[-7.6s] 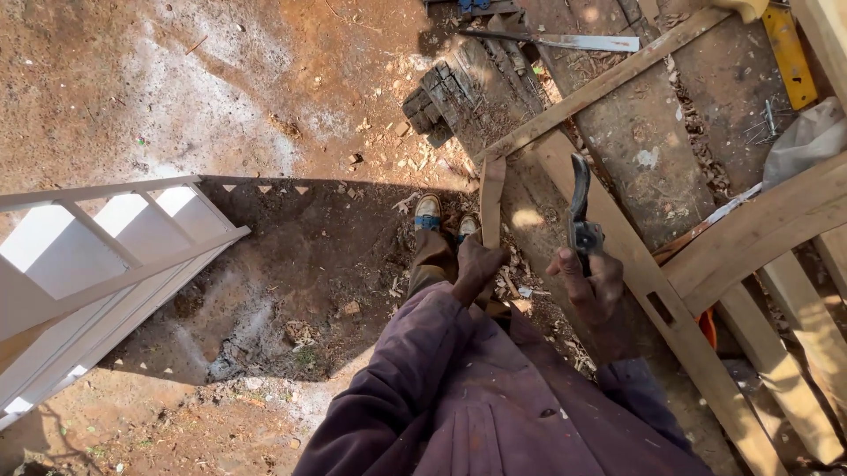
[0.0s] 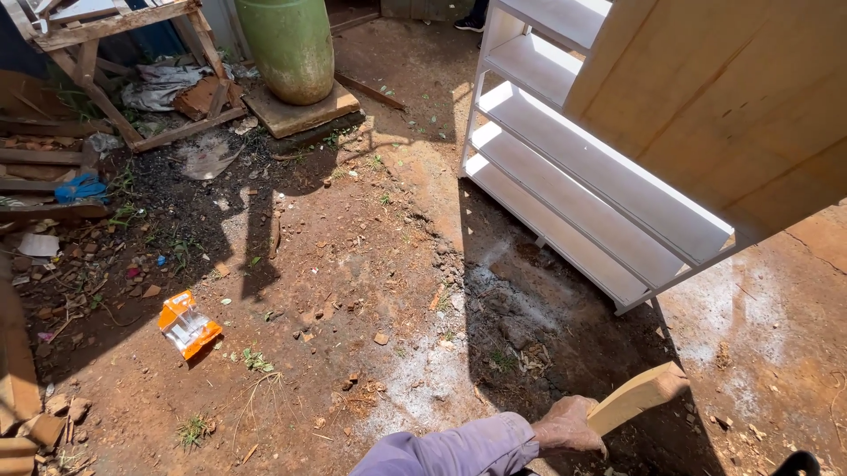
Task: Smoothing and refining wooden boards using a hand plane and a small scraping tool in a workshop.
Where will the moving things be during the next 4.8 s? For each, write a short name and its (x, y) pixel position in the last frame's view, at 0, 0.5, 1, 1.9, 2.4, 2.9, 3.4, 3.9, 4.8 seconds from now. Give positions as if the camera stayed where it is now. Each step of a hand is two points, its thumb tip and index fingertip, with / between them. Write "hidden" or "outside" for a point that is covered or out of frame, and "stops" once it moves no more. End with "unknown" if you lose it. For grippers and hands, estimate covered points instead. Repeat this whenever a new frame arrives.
curved wooden piece: (630, 401) (632, 407) (630, 411) (656, 460) outside outside outside outside outside
left hand: (601, 446)/(596, 428) (601, 452)/(601, 433) (600, 458)/(597, 436) outside outside outside outside outside outside

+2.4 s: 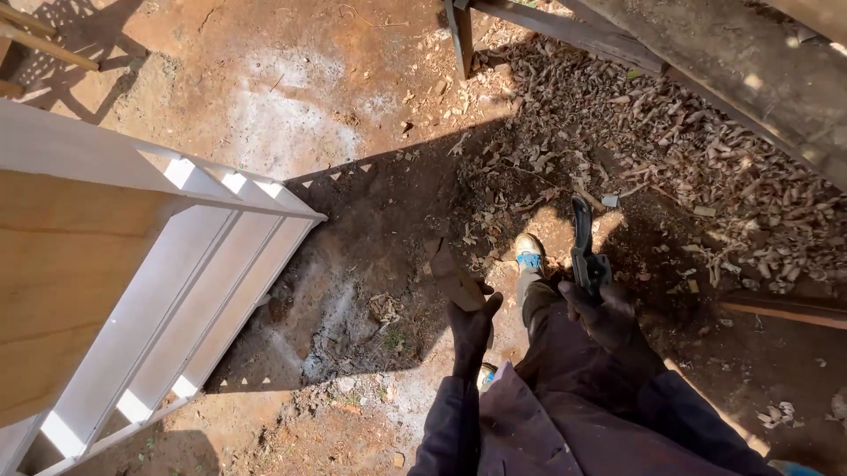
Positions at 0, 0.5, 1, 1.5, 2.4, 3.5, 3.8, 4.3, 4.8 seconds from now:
curved wooden piece: (458, 284) (511, 116) (517, 36) (512, 8) (518, 11) outside stops
black and red spokeshave: (589, 264) (674, 82) (593, 0) outside outside outside outside outside outside
left hand: (501, 294)/(486, 283) (554, 135)/(539, 131) (545, 55)/(535, 58) (534, 30)/(518, 39) (547, 38)/(536, 45) outside outside outside outside
right hand: (563, 280)/(570, 320) (639, 95)/(635, 133) (564, 18)/(560, 49) outside/(559, 14) outside outside outside outside outside

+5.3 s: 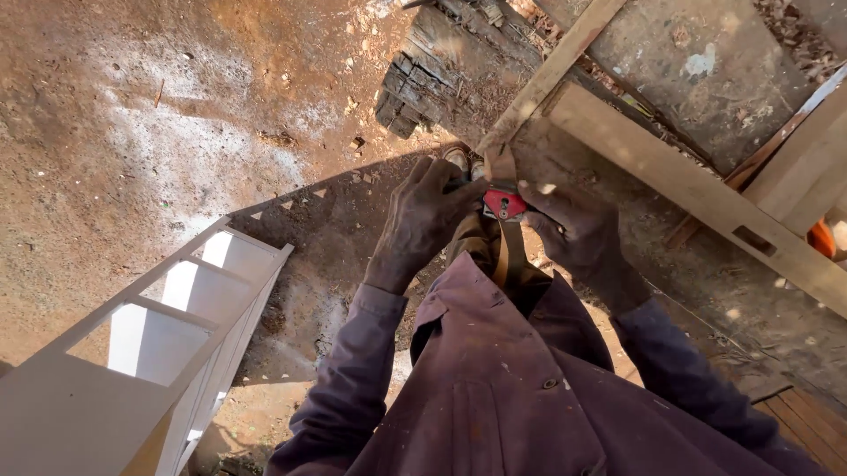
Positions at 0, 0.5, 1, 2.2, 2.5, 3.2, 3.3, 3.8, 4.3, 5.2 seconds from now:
black and red spokeshave: (504, 202) (506, 180) (510, 207) (523, 198) (516, 159) (527, 197) (521, 190) (529, 225) (518, 213) (518, 216)
left hand: (476, 201)/(481, 185) (483, 177)/(487, 162) (487, 205)/(493, 192) (503, 197)/(508, 180) (492, 155)/(496, 142) (507, 196)/(512, 179) (505, 189)/(503, 174) (508, 220)/(514, 208) (496, 211)/(505, 189) (499, 214)/(503, 195)
right hand: (519, 211)/(516, 192) (524, 185)/(518, 172) (532, 211)/(530, 189) (539, 209)/(532, 186) (538, 164)/(530, 146) (538, 207)/(534, 181) (539, 202)/(535, 179) (541, 234)/(545, 209) (537, 223)/(526, 194) (531, 226)/(533, 203)

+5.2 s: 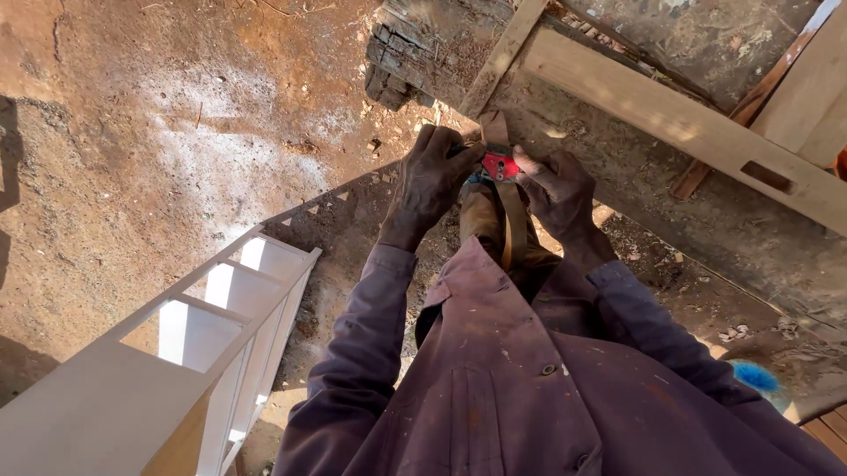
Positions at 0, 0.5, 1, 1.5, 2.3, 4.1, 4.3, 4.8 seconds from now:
curved wooden piece: (511, 206) (511, 206) (511, 206) (511, 206) (511, 206) (549, 223) (566, 199) (566, 199)
black and red spokeshave: (500, 167) (495, 109) (497, 156) (489, 136) (491, 129) (546, 180) (550, 172) (570, 165)
left hand: (481, 165)/(483, 146) (473, 104)/(477, 86) (474, 152)/(477, 138) (469, 144)/(467, 122) (466, 136)/(464, 118) (526, 225)/(497, 195) (514, 187)/(489, 146) (544, 169)/(552, 155)
right hand: (515, 176)/(514, 153) (516, 121)/(506, 97) (520, 168)/(510, 148) (511, 136)/(503, 119) (520, 126)/(513, 112) (568, 195)/(563, 175) (572, 193)/(573, 173) (589, 177)/(587, 165)

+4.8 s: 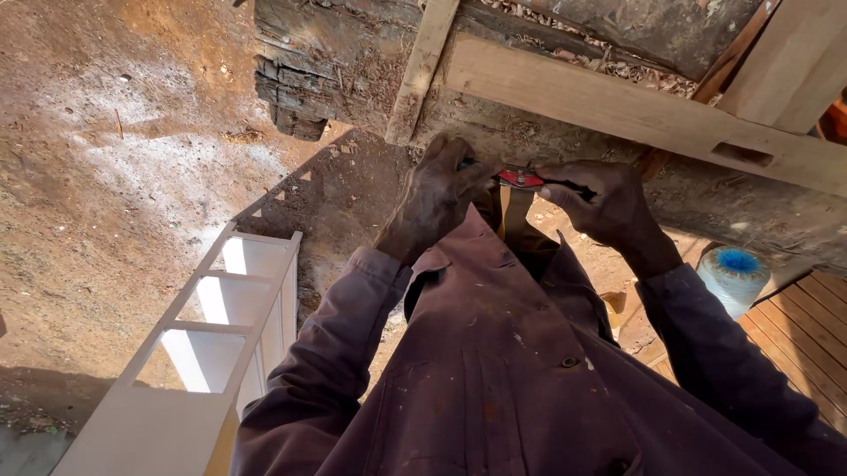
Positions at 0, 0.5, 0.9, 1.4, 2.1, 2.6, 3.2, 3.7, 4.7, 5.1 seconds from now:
curved wooden piece: (515, 209) (515, 209) (515, 209) (515, 209) (515, 209) (515, 209) (487, 202) (504, 179) (491, 199) (483, 192)
black and red spokeshave: (520, 177) (524, 191) (535, 208) (524, 179) (522, 188) (550, 197) (570, 206) (515, 218) (523, 187) (537, 198)
left hand: (493, 184)/(499, 166) (497, 193)/(505, 173) (503, 208)/(513, 186) (495, 176)/(504, 157) (498, 195)/(495, 177) (478, 205)/(425, 174) (507, 213)/(492, 195) (530, 204)/(515, 194) (523, 212)/(499, 212) (513, 207)/(496, 196)
right hand: (541, 192)/(538, 175) (544, 200)/(541, 182) (556, 213)/(557, 193) (545, 187)/(546, 167) (542, 196)/(539, 179) (585, 217)/(574, 191) (562, 233)/(570, 194) (531, 230)/(521, 207) (528, 203)/(523, 178) (544, 224)/(541, 192)

